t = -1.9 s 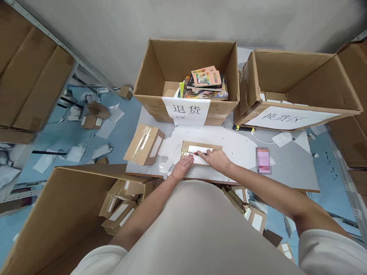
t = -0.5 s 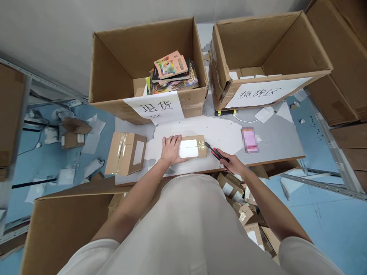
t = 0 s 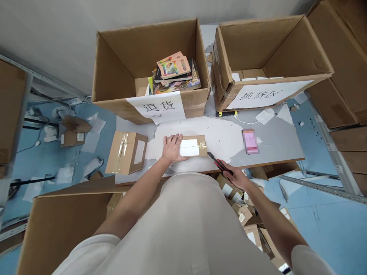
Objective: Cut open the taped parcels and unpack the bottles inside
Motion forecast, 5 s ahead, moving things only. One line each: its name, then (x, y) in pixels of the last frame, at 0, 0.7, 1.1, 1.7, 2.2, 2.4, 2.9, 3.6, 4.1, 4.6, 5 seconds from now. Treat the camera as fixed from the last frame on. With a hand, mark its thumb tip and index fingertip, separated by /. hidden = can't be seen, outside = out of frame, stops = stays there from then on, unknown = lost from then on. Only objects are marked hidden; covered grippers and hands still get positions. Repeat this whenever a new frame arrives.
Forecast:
red and black utility knife: (221, 165) (199, 150) (204, 149) (207, 166) (212, 141) (214, 154) (213, 153) (218, 162) (230, 150) (215, 147) (216, 156)
small cardboard parcel with white label: (189, 147) (184, 146) (189, 151) (185, 153) (181, 149) stops
left hand: (187, 157)/(183, 135) (185, 154)/(170, 144) (182, 160)/(175, 148) (174, 138)/(174, 135) (169, 158)/(162, 148) (184, 161)/(179, 139) (188, 159)/(183, 136) (189, 157)/(182, 135) (189, 158)/(182, 137) (183, 160)/(182, 148) (181, 156)/(182, 151)
right hand: (224, 172)/(220, 161) (199, 152)/(199, 149) (203, 151)/(204, 148) (207, 161)/(207, 163) (211, 144)/(212, 140) (214, 157)/(215, 147) (214, 158)/(213, 146) (218, 168)/(215, 156) (229, 159)/(234, 148) (213, 147)/(215, 136) (192, 143)/(188, 139)

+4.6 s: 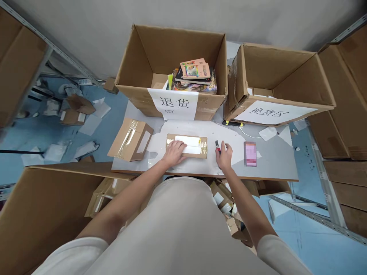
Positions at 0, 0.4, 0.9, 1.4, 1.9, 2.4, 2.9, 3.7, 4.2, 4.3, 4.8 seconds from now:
red and black utility knife: (218, 151) (216, 160) stops
small cardboard parcel with white label: (187, 147) (185, 145) (185, 147) (185, 146) (186, 145) (184, 146) (180, 148) (179, 145) (180, 128) (181, 127) (180, 125)
green and white product box: hidden hidden (184, 146) (184, 146) (184, 146) (184, 146) (176, 148) (178, 141) (216, 130) (213, 146) (188, 157)
left hand: (185, 158)/(187, 147) (184, 154)/(187, 149) (184, 173)/(187, 160) (181, 164)/(183, 159) (183, 154)/(177, 150) (176, 159)/(165, 134) (175, 159)/(164, 135) (176, 159)/(170, 148) (175, 137)/(171, 130) (175, 134)/(172, 129) (187, 169)/(183, 150)
right hand: (216, 151)/(220, 141) (197, 143)/(194, 139) (197, 138)/(195, 136) (198, 127)/(198, 124) (195, 151)/(198, 149) (210, 149)/(207, 140) (177, 152)/(169, 145) (180, 149)/(174, 139) (213, 140)/(233, 119) (209, 152)/(225, 137) (185, 166)/(192, 153)

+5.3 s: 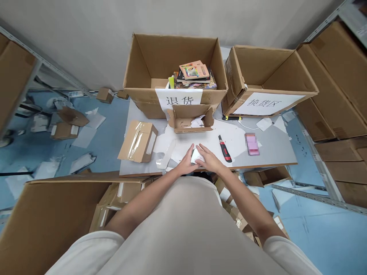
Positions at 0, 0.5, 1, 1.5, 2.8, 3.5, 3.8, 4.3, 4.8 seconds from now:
green and white product box: (197, 156) (196, 155) (199, 155) (200, 153) (198, 151) (197, 150) (196, 145) (194, 133) (194, 133)
light blue bottle: hidden hidden hidden hidden (197, 153) (209, 135) (194, 132) (204, 141) (204, 143)
left hand: (200, 164)/(194, 145) (198, 167)/(196, 149) (198, 167)/(196, 150) (198, 162)/(202, 154) (198, 160)/(193, 142) (204, 162)/(188, 136) (205, 155)/(196, 136) (202, 168)/(195, 149) (195, 166)/(191, 153)
right hand: (197, 160)/(196, 146) (196, 162)/(193, 147) (205, 144)/(202, 136) (207, 163)/(199, 158) (195, 158)/(200, 150) (226, 145)/(228, 130) (206, 149)/(207, 134) (221, 120)/(215, 114) (224, 122)/(222, 118)

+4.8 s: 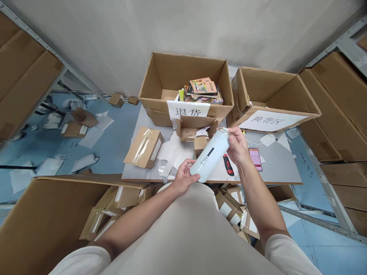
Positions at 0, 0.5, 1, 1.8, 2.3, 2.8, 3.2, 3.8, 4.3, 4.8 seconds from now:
green and white product box: (201, 145) (201, 145) (201, 145) (201, 145) (201, 145) (199, 156) (198, 159) stops
light blue bottle: (210, 155) (209, 151) (209, 150) (211, 155) (224, 143) (220, 150) (204, 158) (200, 163) hidden hidden
left hand: (200, 176)/(196, 163) (192, 159)/(203, 159) (188, 161)/(201, 160) (185, 164)/(203, 166) (194, 170)/(184, 150) (204, 169)/(195, 147) (203, 172)/(196, 150) (202, 173)/(193, 157) (199, 174)/(197, 163) (200, 172)/(195, 153)
right hand: (230, 137)/(228, 132) (225, 134)/(225, 127) (231, 142)/(227, 129) (237, 144)/(233, 136) (247, 141)/(252, 127) (235, 152)/(239, 141) (205, 163)/(201, 153) (198, 167)/(202, 161) (205, 170)/(203, 164) (202, 168)/(198, 159)

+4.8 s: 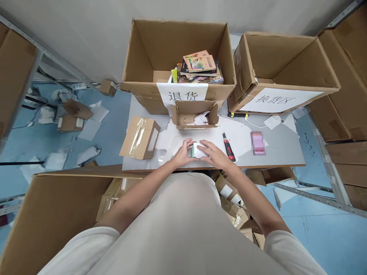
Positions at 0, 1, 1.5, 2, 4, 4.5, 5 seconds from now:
small cardboard parcel with white label: (194, 115) (194, 115) (195, 116) (194, 119) (205, 126) (268, 211) (268, 236)
green and white product box: (197, 150) (200, 151) (227, 141) (359, 30) (314, 85) stops
left hand: (200, 161)/(193, 141) (188, 148)/(187, 133) (183, 132)/(191, 128) (183, 135)/(192, 130) (188, 139)/(184, 128) (255, 199)/(264, 186) (274, 223)/(279, 208)
right hand: (202, 158)/(197, 148) (201, 156)/(200, 149) (235, 138)/(237, 129) (361, 34)/outside (216, 150)/(223, 140) (260, 237)/(275, 244) (268, 263)/(274, 272)

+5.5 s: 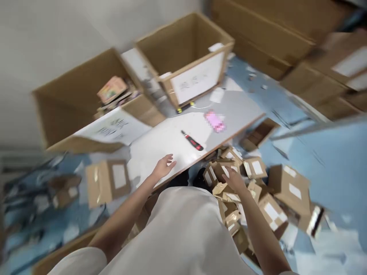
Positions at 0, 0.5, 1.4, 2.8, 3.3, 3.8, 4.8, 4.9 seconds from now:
taped brown cardboard parcel: (108, 182) (108, 182) (129, 164) (157, 155) (155, 155) (155, 155) (155, 160) (155, 159)
left hand: (177, 162)/(174, 155) (122, 207)/(122, 204) (104, 186)/(106, 180) (137, 166)/(143, 166) (142, 177)/(143, 170) (131, 167)/(137, 165) (131, 171)/(137, 175) (133, 171)/(139, 173)
right hand: (225, 175)/(225, 166) (156, 164)/(153, 158) (142, 163)/(145, 155) (162, 146)/(167, 148) (170, 159)/(169, 151) (161, 146)/(166, 148) (162, 151)/(169, 156) (161, 152)/(168, 156)

